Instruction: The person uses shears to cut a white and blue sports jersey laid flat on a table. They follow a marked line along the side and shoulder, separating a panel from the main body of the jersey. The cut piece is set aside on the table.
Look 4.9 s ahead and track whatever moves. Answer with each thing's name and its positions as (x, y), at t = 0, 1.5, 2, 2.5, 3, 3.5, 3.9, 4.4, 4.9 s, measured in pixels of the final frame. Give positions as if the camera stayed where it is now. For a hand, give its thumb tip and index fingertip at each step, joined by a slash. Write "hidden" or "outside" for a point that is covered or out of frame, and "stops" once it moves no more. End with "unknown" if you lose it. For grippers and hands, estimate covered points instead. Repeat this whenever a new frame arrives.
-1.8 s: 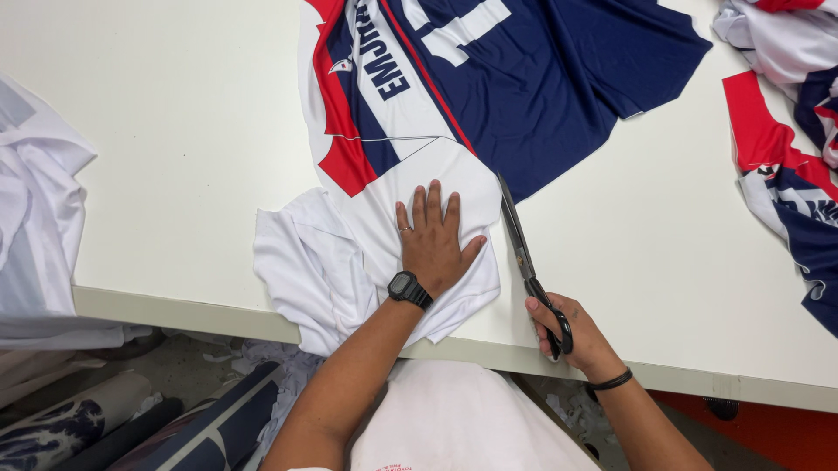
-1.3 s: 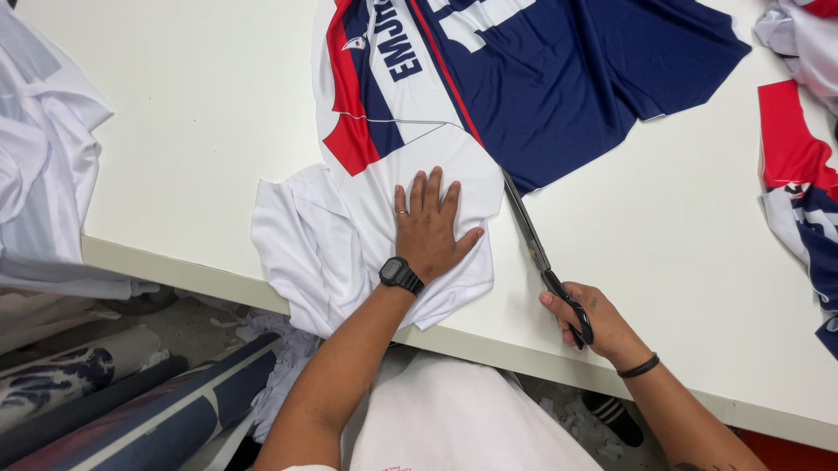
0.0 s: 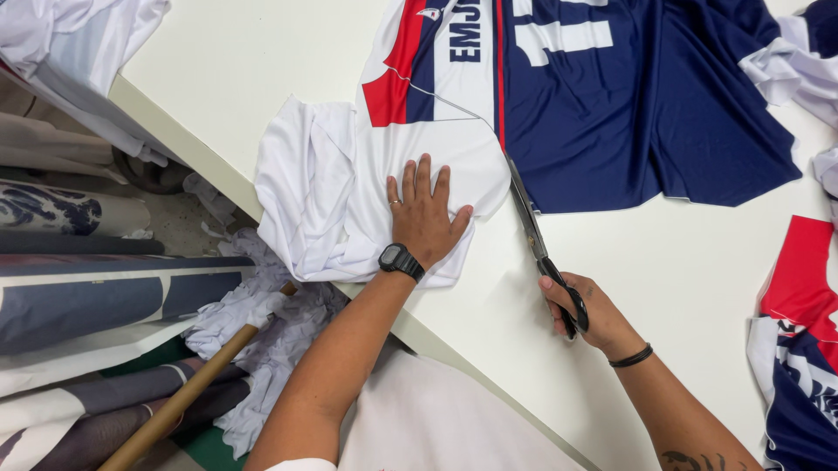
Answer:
black-handled shears: (542, 256) (545, 227) (544, 212) (551, 202) (567, 190) (575, 182) (588, 185) (694, 95) (631, 418)
navy, red and white number 17 jersey: (589, 92) (589, 92) (589, 92) (589, 92) (589, 92) (589, 92) (589, 92) (618, 58) (625, 229)
large white fabric offcut: (360, 190) (360, 190) (360, 190) (360, 190) (360, 190) (360, 190) (360, 190) (372, 206) (393, 130)
right hand: (541, 274)/(554, 305) (544, 251)/(564, 276) (550, 232)/(566, 260) (561, 224)/(582, 249) (576, 214)/(605, 229) (585, 207)/(613, 217) (622, 203)/(629, 222) (668, 151)/(718, 128) (581, 429)/(637, 446)

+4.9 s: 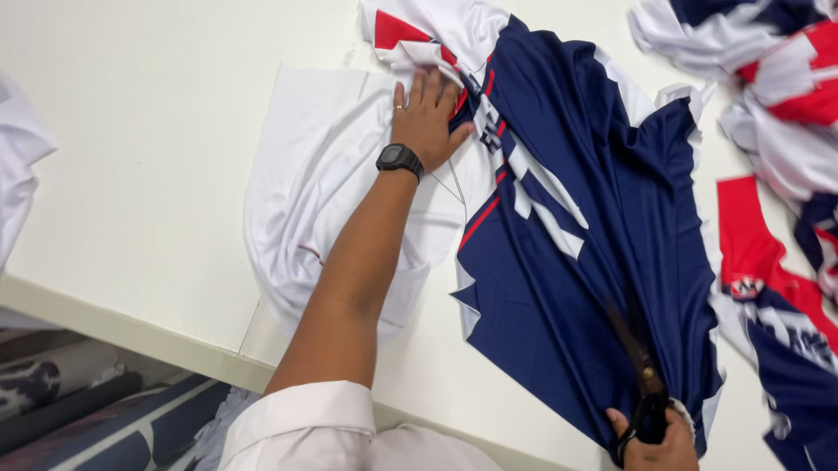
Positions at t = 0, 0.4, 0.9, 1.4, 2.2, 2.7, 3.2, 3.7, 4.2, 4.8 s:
black-handled shears: (648, 382) (506, 353) (481, 335) (496, 312) (604, 283) (603, 282) (575, 267) (528, 272) (537, 265) (517, 258)
navy, red and white number 17 jersey: (583, 222) (581, 236) (581, 236) (581, 236) (581, 236) (584, 222) (567, 207) (541, 197) stops
large white fabric offcut: (340, 196) (337, 209) (334, 202) (334, 202) (332, 222) (294, 244) (282, 263) stops
left hand: (470, 127)/(448, 78) (402, 232)/(381, 178) (404, 236)/(383, 174) (404, 240)/(386, 175) (313, 196)/(271, 171) (315, 250)/(269, 215) (361, 186)/(343, 154) (410, 255)/(358, 214) stops
right hand: (610, 410)/(663, 406) (510, 412)/(502, 406) (489, 364)/(479, 383) (496, 348)/(506, 369) (581, 336)/(623, 315) (602, 337)/(642, 305) (578, 330)/(595, 297) (565, 308)/(571, 316) (567, 293)/(577, 303) (545, 272)/(554, 289)

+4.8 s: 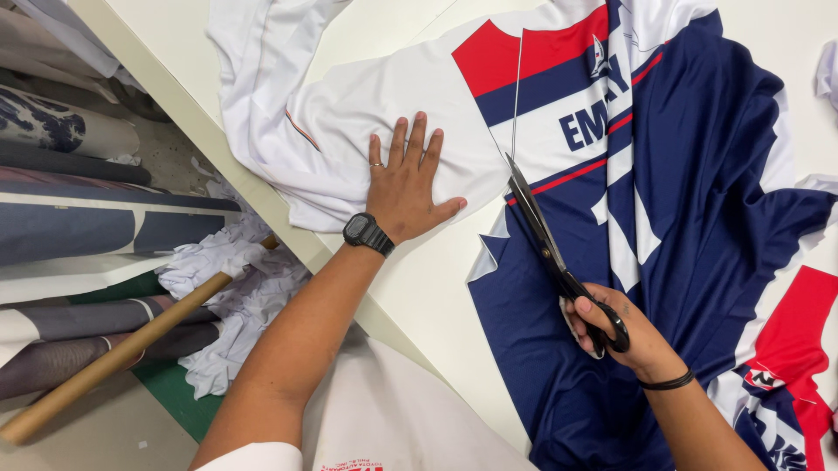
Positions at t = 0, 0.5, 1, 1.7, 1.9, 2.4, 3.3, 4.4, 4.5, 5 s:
black-handled shears: (558, 266) (557, 263) (559, 261) (558, 261) (553, 249) (547, 238) (537, 225) (528, 198) (528, 201) (520, 182)
right hand: (577, 295)/(570, 313) (569, 295)/(568, 313) (566, 296)/(575, 312) (563, 297)/(576, 316) (563, 284)/(569, 302) (560, 271)/(561, 289) (547, 256)/(555, 278) (535, 226)/(545, 253) (533, 227)/(545, 253) (531, 210)/(540, 238)

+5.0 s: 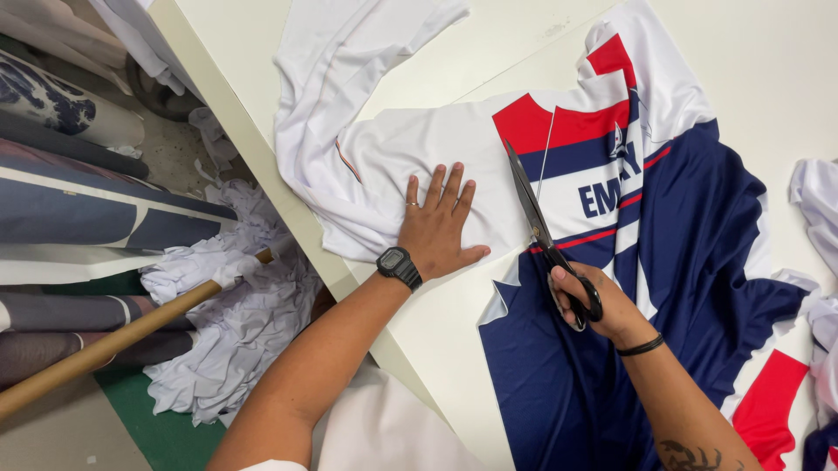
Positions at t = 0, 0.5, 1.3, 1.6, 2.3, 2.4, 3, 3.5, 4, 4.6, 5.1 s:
black-handled shears: (545, 239) (542, 231) (539, 213) (537, 191) (577, 293) (588, 330) (507, 435) outside (687, 291) (498, 297) (404, 261)
navy, red and white number 17 jersey: (642, 268) (642, 268) (642, 268) (642, 268) (642, 268) (642, 268) (642, 268) (533, 307) (526, 278) (633, 182) (633, 182)
large white fabric offcut: (371, 164) (371, 164) (371, 164) (371, 164) (376, 130) (371, 102) hidden hidden hidden hidden hidden
left hand: (485, 251)/(468, 182) (488, 250)/(471, 181) (489, 250)/(472, 181) (488, 252)/(473, 181) (386, 148)/(377, 118) (384, 127)/(352, 63) (282, 198)/(290, 177) (349, 218)/(341, 177) (519, 99)/(549, 35) (395, 105)/(408, 84) (379, 162)/(395, 144)
right hand: (554, 265)/(558, 293) (549, 259)/(564, 286) (548, 232)/(559, 263) (550, 212)/(553, 243) (546, 332)/(572, 338) (547, 363)/(582, 363) (482, 450)/(530, 459) outside (635, 310)/(693, 325) (475, 335)/(482, 329) (394, 295)/(385, 318)

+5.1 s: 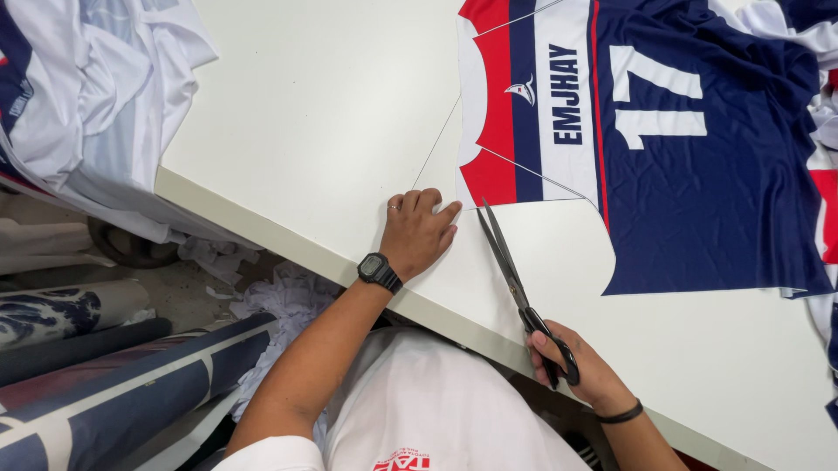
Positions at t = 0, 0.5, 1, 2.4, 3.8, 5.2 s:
black-handled shears: (519, 296) (517, 286) (515, 285) (503, 264) (496, 230) (486, 244)
small white fabric strip: hidden hidden hidden (464, 188) (462, 181) (435, 178)
left hand: (452, 228)/(458, 207) (452, 228)/(457, 206) (453, 226)/(457, 202) (452, 223)/(456, 199) (452, 222)/(455, 198) (440, 207)/(439, 204)
right hand: (534, 329)/(530, 349) (524, 317)/(536, 338) (519, 314)/(530, 335) (504, 293)/(519, 316) (507, 254)/(512, 279) (503, 274)/(508, 292)

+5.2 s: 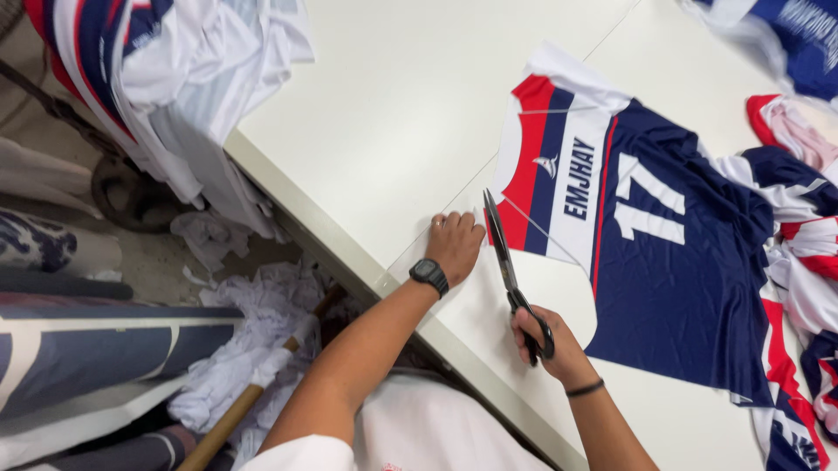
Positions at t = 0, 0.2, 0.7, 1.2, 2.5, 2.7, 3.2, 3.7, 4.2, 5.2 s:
black-handled shears: (509, 277) (569, 275) (662, 465) (647, 417) (611, 295) (614, 319) (555, 390) (552, 383) (557, 385) (575, 391)
navy, red and white number 17 jersey: (635, 222) (635, 222) (612, 303) (613, 337) (638, 173) (630, 178) stops
small white fabric strip: (478, 213) hidden hidden hidden (382, 287) stops
left hand: (476, 237)/(476, 235) (385, 298)/(392, 290) (442, 272)/(443, 264) (554, 260)/(568, 237) (491, 210)/(496, 175) (490, 209)/(495, 174) (550, 268)/(550, 262) (553, 276)/(553, 271) stops
right hand: (519, 306)/(518, 326) (545, 321)/(578, 322) outside (602, 438)/(650, 461) (594, 336)/(629, 314) (591, 364)/(618, 356) (556, 428)/(533, 446) (545, 409)/(533, 434) (549, 412)/(541, 442) (570, 420)/(575, 451)

